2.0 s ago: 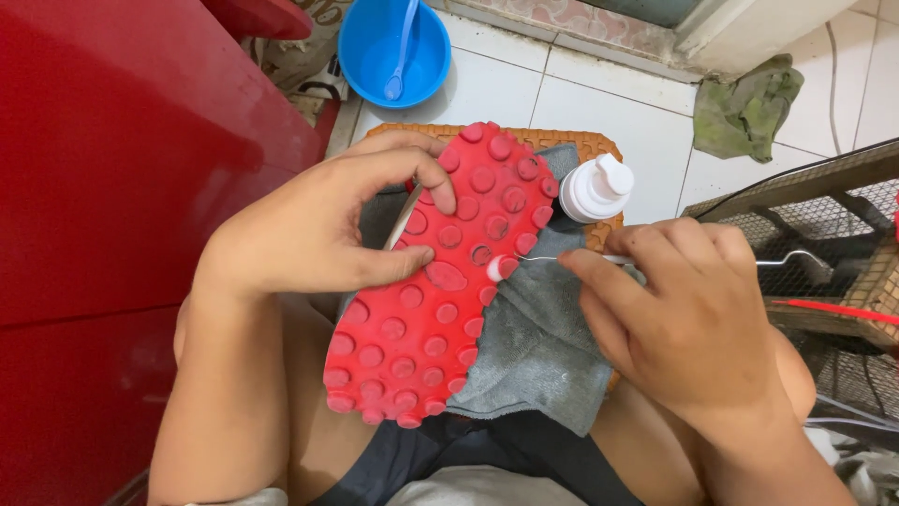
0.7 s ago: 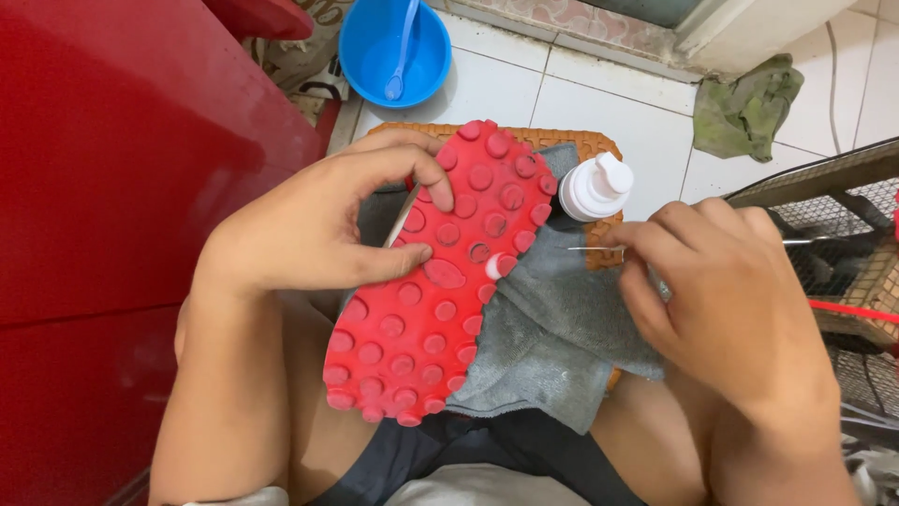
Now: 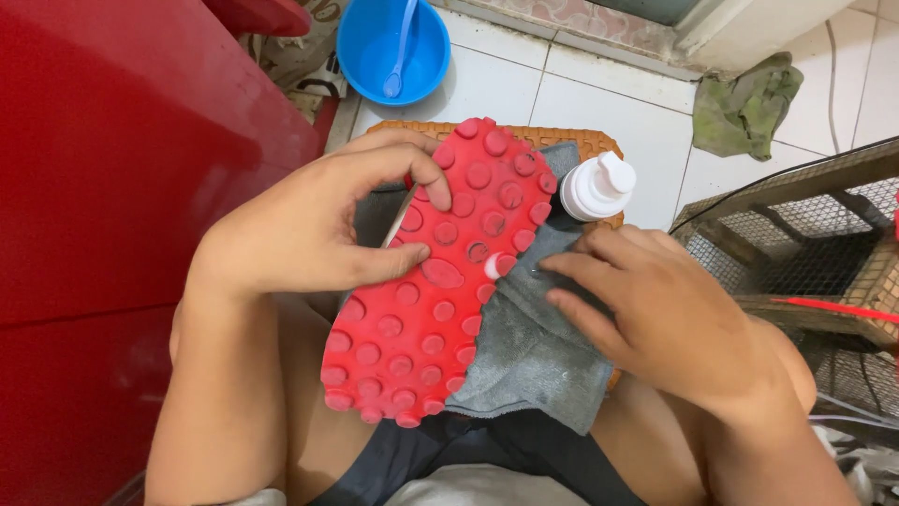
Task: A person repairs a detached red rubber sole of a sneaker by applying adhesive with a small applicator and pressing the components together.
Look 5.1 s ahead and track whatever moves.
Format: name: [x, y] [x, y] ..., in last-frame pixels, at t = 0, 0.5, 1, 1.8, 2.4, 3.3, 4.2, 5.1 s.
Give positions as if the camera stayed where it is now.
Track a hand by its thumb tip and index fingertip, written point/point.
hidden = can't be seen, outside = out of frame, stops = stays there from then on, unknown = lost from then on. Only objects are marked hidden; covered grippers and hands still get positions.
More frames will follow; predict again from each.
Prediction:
thin metal pick tool: [625, 249] [596, 256] stops
gray wiping cloth: [551, 354] [562, 358] [631, 428] [532, 328] [528, 318] [519, 317] [498, 302] [515, 318]
right hand: [559, 305]/[547, 269] [574, 391]/[570, 373] [617, 406]/[598, 350] [518, 325]/[492, 277] [533, 335]/[510, 288] [518, 300]/[504, 254] [511, 322]/[489, 278] [532, 319]/[513, 285]

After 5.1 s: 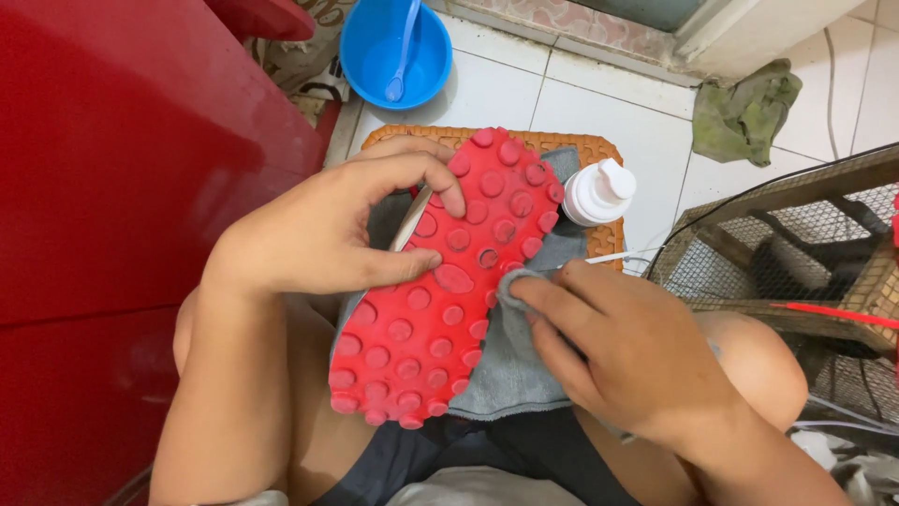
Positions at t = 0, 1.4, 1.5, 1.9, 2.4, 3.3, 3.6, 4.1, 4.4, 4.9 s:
gray wiping cloth: [525, 316] [520, 312] [522, 316] [516, 307] [573, 352] [513, 323] [560, 354] [511, 314] [556, 352] [555, 368]
left hand: [420, 269]/[449, 218] [419, 264]/[445, 215] [419, 270]/[446, 216] [417, 264]/[443, 214] [418, 265]/[441, 217] [422, 266]/[444, 215] [410, 264]/[433, 212] [411, 261]/[435, 209] [408, 261]/[432, 209] [412, 270]/[449, 234]
right hand: [536, 321]/[519, 287] [526, 308]/[512, 264] [533, 326]/[510, 291] [516, 298]/[506, 253] [553, 343]/[526, 310] [520, 329]/[499, 286] [548, 337]/[533, 302] [510, 317]/[497, 274] [534, 342]/[523, 315] [569, 376]/[566, 359]

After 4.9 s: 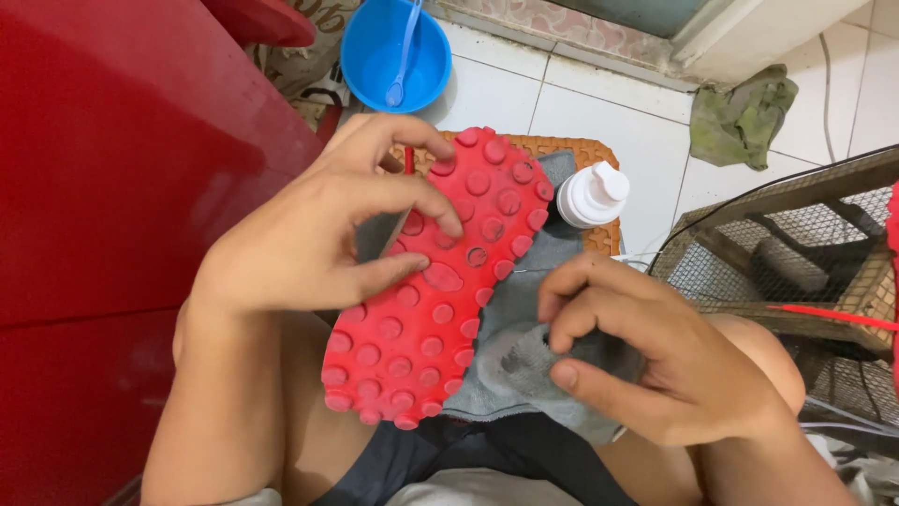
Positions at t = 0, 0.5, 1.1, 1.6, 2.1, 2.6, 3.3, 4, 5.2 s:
gray wiping cloth: [551, 370] [528, 351] [545, 360] [537, 347] [550, 360] [556, 367] [550, 328] [541, 334] [519, 332]
left hand: [408, 272]/[445, 236] [469, 321]/[474, 293] [446, 310]/[452, 280] [425, 298]/[460, 264] [444, 297]/[466, 265] [440, 299]/[469, 271] [437, 297]/[475, 272] [439, 298]/[465, 272] [440, 296]/[462, 271]
right hand: [565, 377]/[562, 360] [508, 315]/[502, 293] [523, 331]/[515, 289] [530, 299]/[529, 262] [528, 312]/[530, 286] [531, 324]/[534, 300] [536, 296]/[533, 256] [526, 288]/[524, 257] [500, 298]/[494, 262]

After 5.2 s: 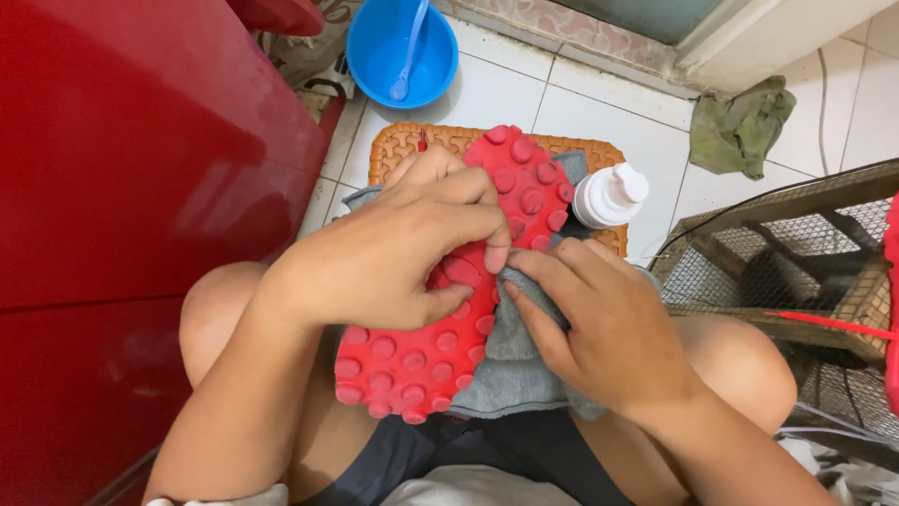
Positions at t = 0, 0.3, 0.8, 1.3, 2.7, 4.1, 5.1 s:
sneaker with red studded sole: [454, 275] [454, 274] [456, 275] [454, 275] [437, 269] stops
gray wiping cloth: [531, 330] [547, 322] [548, 336] [533, 332] [550, 359] [560, 327] [560, 327]
left hand: [453, 291]/[478, 267] [447, 293]/[480, 265] [452, 291]/[481, 266] [452, 288]/[483, 265] [446, 283]/[469, 241] [467, 249]/[468, 222] [470, 220]/[465, 213]
right hand: [512, 295]/[509, 259] [535, 303]/[528, 264] [532, 323]/[512, 290] [517, 316]/[503, 277] [531, 372]/[513, 338] [734, 183]/[749, 162] [605, 271]/[617, 234]

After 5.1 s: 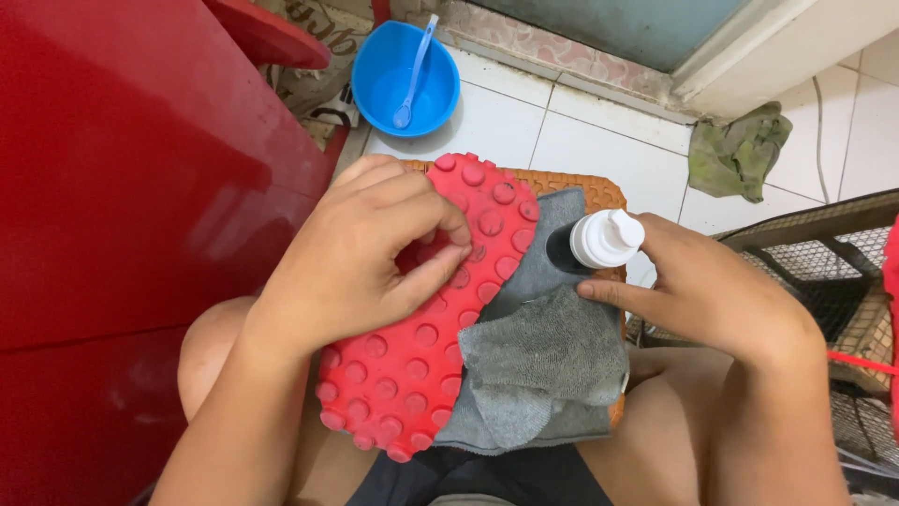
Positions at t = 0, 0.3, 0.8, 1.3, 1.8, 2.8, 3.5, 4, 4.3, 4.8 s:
sneaker with red studded sole: [427, 305] [432, 310] [432, 310] [432, 310] [432, 310] [448, 320] [453, 309] stops
gray wiping cloth: [542, 358] [542, 358] [572, 392] [581, 404] [558, 398] stops
black bottle with white pump: [596, 242] [596, 242] [596, 242] [596, 242] [608, 259] [740, 274] [717, 277] [668, 297] [648, 294] [633, 232]
left hand: [456, 253]/[450, 248] [449, 228]/[436, 228] [526, 469]/[518, 459] [519, 443]/[512, 427] [488, 250]/[468, 226] [492, 255]/[504, 184] [482, 260]/[513, 225] [475, 253]/[510, 220] [465, 244]/[507, 222] [456, 227]/[503, 179]
right hand: [597, 297]/[609, 259] [659, 307]/[650, 289] [629, 328]/[611, 304] [595, 336]/[600, 199] [589, 294]/[580, 233] [702, 309]/[690, 216] [655, 304]/[656, 237] [647, 272]/[608, 276] [618, 286]/[603, 262] [602, 235]/[618, 185]

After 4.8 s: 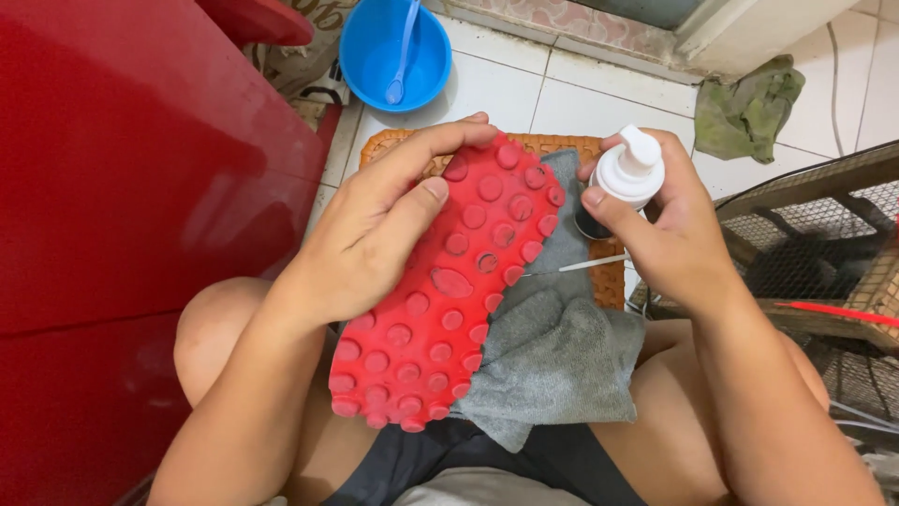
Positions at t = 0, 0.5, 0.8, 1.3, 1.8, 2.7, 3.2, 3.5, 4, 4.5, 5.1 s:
sneaker with red studded sole: [445, 284] [446, 283] [445, 284] [444, 283] [448, 285] [457, 305] [456, 304] stops
thin metal pick tool: [593, 263] [593, 263] [593, 263] [593, 263] [593, 263] [593, 263] [593, 263] [593, 263] [593, 263] [604, 279] [637, 288]
black bottle with white pump: [620, 186] [623, 188] [634, 189] [625, 204] [627, 218] [612, 222] [605, 215] [645, 185] [628, 162] [613, 169] [613, 169]
left hand: [435, 192]/[482, 139] [453, 188]/[467, 141] [459, 195]/[465, 138] [459, 197]/[466, 134] [460, 207]/[478, 138] [491, 239]/[517, 171] [489, 238]/[518, 169] [485, 235]/[514, 165] [472, 225]/[499, 152] stops
right hand: [595, 200]/[610, 146] [601, 210]/[615, 149] [610, 207]/[621, 151] [621, 200]/[604, 170] [622, 197]/[602, 191] [583, 231]/[599, 191] [570, 221]/[597, 182] [630, 184]/[640, 133] [606, 189]/[612, 125] [632, 280]/[616, 265] [659, 304]/[646, 300]

